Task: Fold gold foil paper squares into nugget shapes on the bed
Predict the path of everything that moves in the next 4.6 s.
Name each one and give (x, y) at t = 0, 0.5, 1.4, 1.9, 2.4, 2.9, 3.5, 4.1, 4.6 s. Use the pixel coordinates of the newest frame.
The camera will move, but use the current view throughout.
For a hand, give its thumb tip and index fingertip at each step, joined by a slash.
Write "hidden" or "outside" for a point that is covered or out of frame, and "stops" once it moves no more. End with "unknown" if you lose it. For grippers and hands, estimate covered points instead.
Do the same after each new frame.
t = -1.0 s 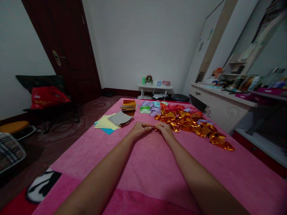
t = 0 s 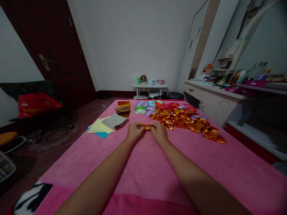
folded gold foil nugget: (147, 127) (147, 127) (148, 128) (148, 129) (149, 129) (147, 126) (148, 119) (151, 114) (138, 115)
left hand: (144, 127)/(146, 126) (142, 126)/(143, 127) (144, 126)/(143, 131) (144, 125)/(143, 131) (146, 127)/(144, 132) (140, 121)/(142, 129) (135, 117)/(139, 123) (139, 119)/(143, 125) (141, 121)/(145, 128)
right hand: (152, 127)/(148, 125) (153, 127)/(151, 125) (153, 125)/(154, 129) (152, 124)/(153, 128) (154, 122)/(154, 128) (152, 123)/(152, 129) (154, 119)/(153, 119) (154, 110)/(154, 110) (143, 111)/(144, 112)

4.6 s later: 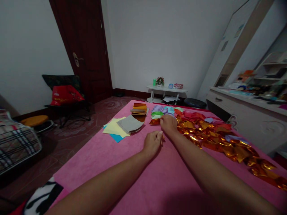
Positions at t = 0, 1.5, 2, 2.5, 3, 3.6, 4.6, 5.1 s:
gold foil square with grey back: (130, 124) (132, 117) (165, 155) (161, 147) (170, 137) (172, 144) (170, 146) (171, 141)
left hand: (162, 131)/(164, 140) (135, 117)/(136, 119) (162, 168)/(167, 166) (159, 151)/(156, 145) (166, 135)/(164, 135) (175, 149)/(168, 137) (166, 137)/(167, 139) (170, 139)/(167, 144)
right hand: (163, 119)/(162, 120) (173, 160)/(167, 158) (175, 165)/(171, 164) (170, 151)/(168, 150) (177, 141)/(175, 139) (179, 140)/(178, 139) (178, 141)/(175, 144) (182, 139)/(179, 140)

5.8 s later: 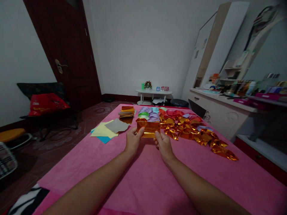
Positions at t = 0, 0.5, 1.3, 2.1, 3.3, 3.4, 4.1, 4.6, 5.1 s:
gold foil square with grey back: (148, 129) (154, 125) (155, 128) (152, 140) (149, 134) (148, 134) (147, 132) stops
left hand: (146, 129)/(146, 132) (146, 128)/(145, 134) (151, 132)/(150, 141) (146, 132)/(144, 134) (145, 133)/(141, 122) (145, 133)/(141, 122) (143, 131)/(138, 121) (144, 134)/(140, 122) (144, 136)/(141, 122)
right hand: (157, 131)/(156, 140) (163, 129)/(162, 138) unknown

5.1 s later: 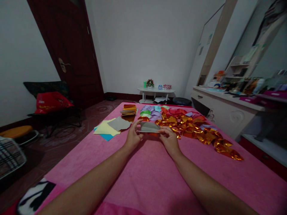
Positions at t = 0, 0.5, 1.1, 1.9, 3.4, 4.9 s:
left hand: (146, 134)/(143, 121) (147, 133)/(143, 121) (146, 133)/(143, 122) (141, 133)/(146, 133) (146, 130)/(145, 128) (146, 129)/(143, 120)
right hand: (159, 134)/(157, 133) (159, 132)/(159, 132) (158, 133)/(157, 133) (163, 129)/(162, 122) (162, 129)/(160, 129) (159, 130)/(158, 128)

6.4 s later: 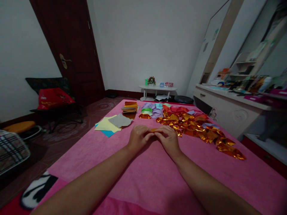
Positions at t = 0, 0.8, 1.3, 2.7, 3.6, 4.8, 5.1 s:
gold foil square with grey back: (153, 131) (159, 129) (155, 125) (155, 135) (151, 132) (153, 136) (154, 135)
left hand: (154, 133)/(153, 133) (139, 125)/(141, 127) (154, 129)/(156, 130) (149, 129)/(148, 126) (148, 128)/(146, 123) (153, 135)/(153, 127) (151, 129)/(152, 129)
right hand: (156, 132)/(154, 132) (165, 127)/(166, 129) (153, 140)/(151, 132) (162, 129)/(161, 126) (160, 129)/(160, 126) (157, 133)/(155, 128) (159, 130)/(158, 128)

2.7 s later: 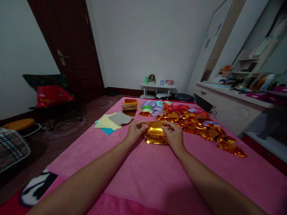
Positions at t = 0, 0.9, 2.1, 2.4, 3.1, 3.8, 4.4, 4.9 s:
left hand: (149, 126)/(148, 124) (149, 125)/(147, 120) (153, 133)/(153, 125) (151, 127)/(152, 126) (150, 128)/(150, 125) (152, 129)/(151, 129) (152, 128)/(154, 129) (153, 132)/(153, 133)
right hand: (163, 126)/(162, 124) (161, 127)/(160, 124) (157, 131)/(156, 126) (160, 127)/(158, 126) (161, 128)/(162, 122) (162, 127)/(161, 128) (160, 129)/(158, 128) (156, 131)/(156, 133)

